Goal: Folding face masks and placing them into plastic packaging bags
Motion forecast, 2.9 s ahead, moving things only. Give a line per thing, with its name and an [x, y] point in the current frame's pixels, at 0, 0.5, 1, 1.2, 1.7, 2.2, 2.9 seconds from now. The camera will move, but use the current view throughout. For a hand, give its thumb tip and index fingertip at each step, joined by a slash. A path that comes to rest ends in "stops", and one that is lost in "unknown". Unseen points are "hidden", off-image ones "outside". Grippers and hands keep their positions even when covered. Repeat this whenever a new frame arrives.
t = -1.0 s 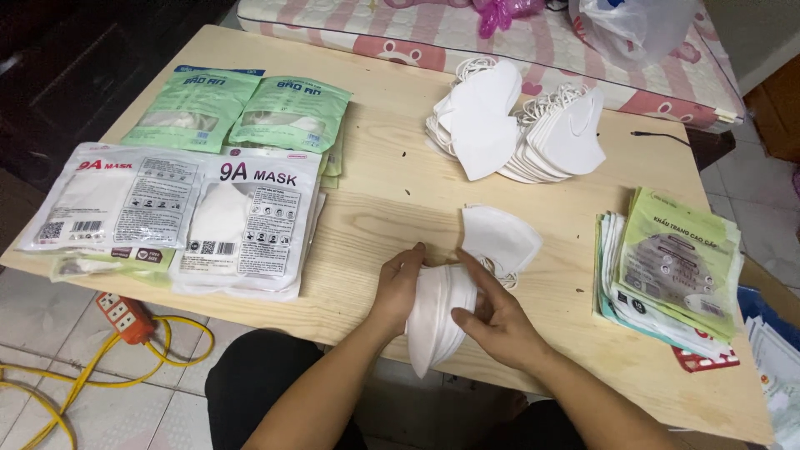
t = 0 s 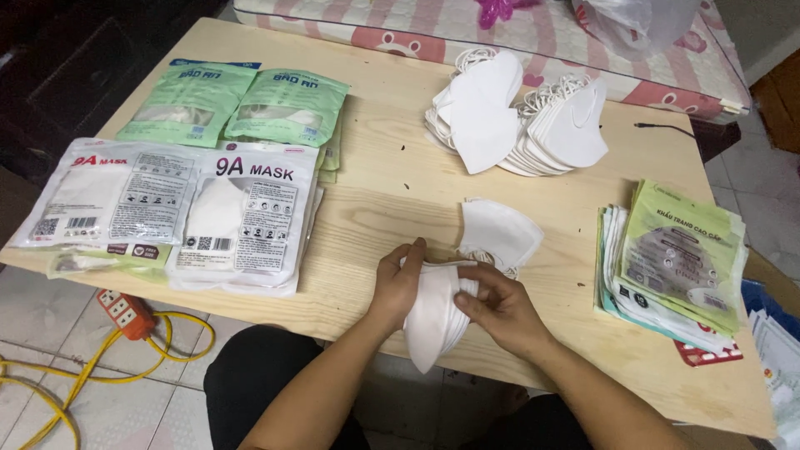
stack of white face masks: [436, 312] [439, 314] [450, 256] [450, 268] [419, 232] [322, 194] [336, 197]
yellow-green plastic packaging bag: [682, 255] [682, 255] [682, 255] [682, 255] [682, 255] [677, 247] [461, 304]
left hand: [422, 239]/[429, 258] [452, 259]/[429, 240] [446, 277]/[438, 254] [442, 290]/[441, 257] [424, 260]/[414, 231] [338, 219]/[326, 203] [352, 222]/[338, 202]
right hand: [461, 294]/[454, 270] [454, 300]/[459, 254] [472, 284]/[482, 240] [465, 289]/[468, 265] [596, 257]/[595, 233] [646, 291]/[638, 282] [436, 243]/[436, 222]

